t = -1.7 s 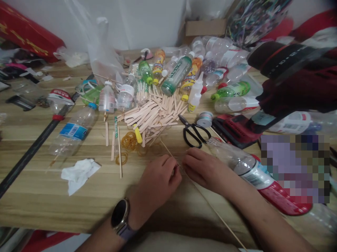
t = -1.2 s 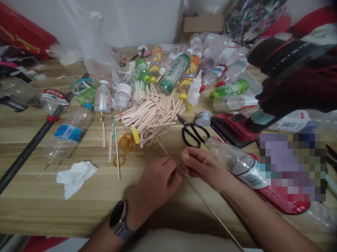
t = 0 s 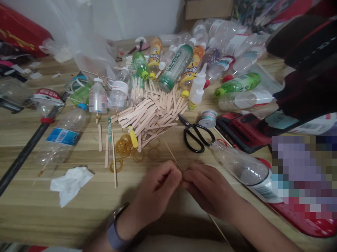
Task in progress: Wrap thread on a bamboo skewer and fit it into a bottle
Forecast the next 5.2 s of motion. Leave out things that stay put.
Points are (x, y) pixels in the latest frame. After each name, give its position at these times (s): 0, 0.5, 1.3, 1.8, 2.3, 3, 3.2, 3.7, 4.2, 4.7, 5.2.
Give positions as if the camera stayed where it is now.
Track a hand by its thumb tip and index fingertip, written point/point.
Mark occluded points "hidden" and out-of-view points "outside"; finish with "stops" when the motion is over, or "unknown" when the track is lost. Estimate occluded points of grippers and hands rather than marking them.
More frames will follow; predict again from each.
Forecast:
long bamboo skewer: (200, 199) (200, 199) (216, 193) (221, 203) (216, 210) (211, 211) (211, 209) (210, 209) (205, 206) (202, 208) (201, 206)
thin thread: hidden hidden (182, 167) (184, 169) (189, 170) (190, 166) (188, 166) (187, 166) (185, 171) hidden hidden
left hand: (178, 170)/(175, 188) (182, 178)/(180, 193) (168, 160)/(171, 173) (173, 163)/(169, 177) (188, 169)/(186, 170) (189, 168)/(185, 177) (192, 167)/(181, 174) (185, 164)/(178, 171) (187, 168)/(185, 174) (181, 166)/(179, 169) (175, 164)/(175, 169)
right hand: (184, 180)/(189, 191) (185, 178)/(186, 191) (192, 158)/(195, 170) (198, 152)/(199, 163) (196, 157)/(198, 168) (196, 157)/(196, 164) (196, 162)/(195, 169) (194, 177)/(196, 184) (188, 172)/(190, 181) (182, 164)/(174, 162) (181, 166)/(177, 170)

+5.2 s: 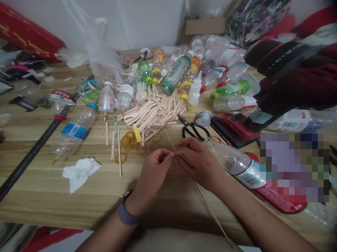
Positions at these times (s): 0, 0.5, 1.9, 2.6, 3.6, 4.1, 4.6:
long bamboo skewer: (196, 188) (197, 187) (201, 188) (206, 189) (194, 189) (195, 183) (188, 185)
thin thread: hidden hidden (178, 153) (179, 161) (176, 160) (171, 156) (179, 159)
right hand: (179, 155)/(176, 159) (180, 155)/(179, 162) (186, 146)/(183, 150) (185, 144)/(184, 147) (202, 171)/(205, 185) (184, 159)/(176, 163) (179, 162)/(183, 172)

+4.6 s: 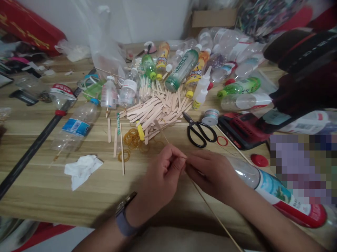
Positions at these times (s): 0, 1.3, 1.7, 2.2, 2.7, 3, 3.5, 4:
long bamboo skewer: (196, 188) (201, 188) (201, 179) (197, 180) (197, 185) (197, 185) (198, 187) (201, 188)
thin thread: (186, 160) (190, 156) (187, 155) (185, 157) (184, 160) (185, 163) (187, 165) (189, 166)
left hand: (184, 156)/(184, 164) (188, 152)/(186, 160) (184, 147)/(182, 146) (180, 161)/(185, 168) (181, 161)/(180, 167) (180, 164)/(177, 168) (183, 165)/(179, 170) (184, 165)/(181, 173)
right hand: (185, 163)/(189, 173) (190, 159)/(187, 170) (191, 154)/(184, 159) (189, 159)/(185, 163) (187, 161)/(188, 167) (187, 162)/(188, 168) (189, 165)/(192, 172) (191, 165)/(193, 172)

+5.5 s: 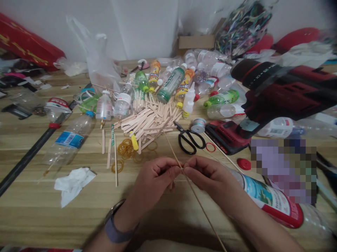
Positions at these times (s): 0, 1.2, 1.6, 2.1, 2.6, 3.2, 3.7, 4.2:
long bamboo skewer: (193, 192) (165, 185) (156, 179) (162, 180) (165, 185) (172, 185) (185, 183) (182, 193)
thin thread: (182, 169) (169, 161) (154, 146) (152, 145) (152, 145) (162, 154) (171, 169) (173, 177)
white glue bottle with yellow label: (189, 104) (189, 104) (189, 104) (188, 103) (187, 102) (178, 205) (224, 208) hidden
large clear bottle with red and blue label: (258, 195) (260, 195) (252, 191) (247, 188) stops
left hand: (180, 167)/(182, 171) (167, 157)/(167, 163) (153, 147)/(154, 151) (149, 145)/(152, 148) (150, 145)/(153, 148) (159, 149)/(161, 154) (170, 168)/(166, 173) (170, 179)/(169, 184)
right hand: (182, 168)/(186, 177) (222, 196)/(213, 180) (219, 187)/(215, 155) (186, 109)/(190, 105) (182, 112)/(185, 107) (171, 224)/(167, 209) (225, 214)/(204, 203) unknown

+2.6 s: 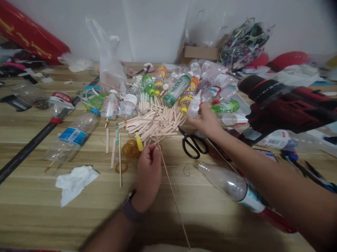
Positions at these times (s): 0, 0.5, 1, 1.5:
long bamboo skewer: (171, 187) (179, 187) (192, 186) (188, 196)
thin thread: (160, 147) (170, 156) (178, 172) (179, 179)
white glue bottle with yellow label: (194, 109) (195, 212) (235, 212) hidden
left hand: (157, 147)/(160, 150) (168, 152)/(169, 156) (178, 171)/(174, 175) (177, 181)/(175, 187)
right hand: (188, 118)/(191, 112) (186, 225)/(176, 211) (234, 217)/(211, 206) unknown

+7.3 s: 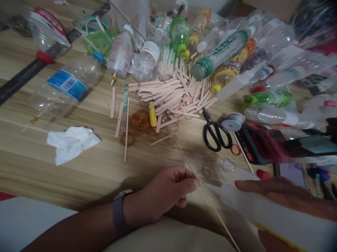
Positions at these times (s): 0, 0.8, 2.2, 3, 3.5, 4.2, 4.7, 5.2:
long bamboo skewer: (205, 193) (207, 195) (211, 203) (218, 212) (220, 214) (221, 215) (220, 212) (218, 211)
thin thread: (198, 179) (201, 183) (207, 193) (211, 201) (212, 200) (213, 201) (214, 201) (215, 206)
white glue bottle with yellow label: hidden (286, 194) (253, 182) (286, 204) (307, 222) (309, 224) (309, 221) (287, 209)
left hand: (202, 185)/(194, 188) (204, 185)/(195, 191) (213, 197)/(202, 200) (216, 204)/(205, 206) (217, 204)/(204, 205) (218, 204)/(205, 206) (218, 205)/(207, 207) (222, 210)/(208, 208)

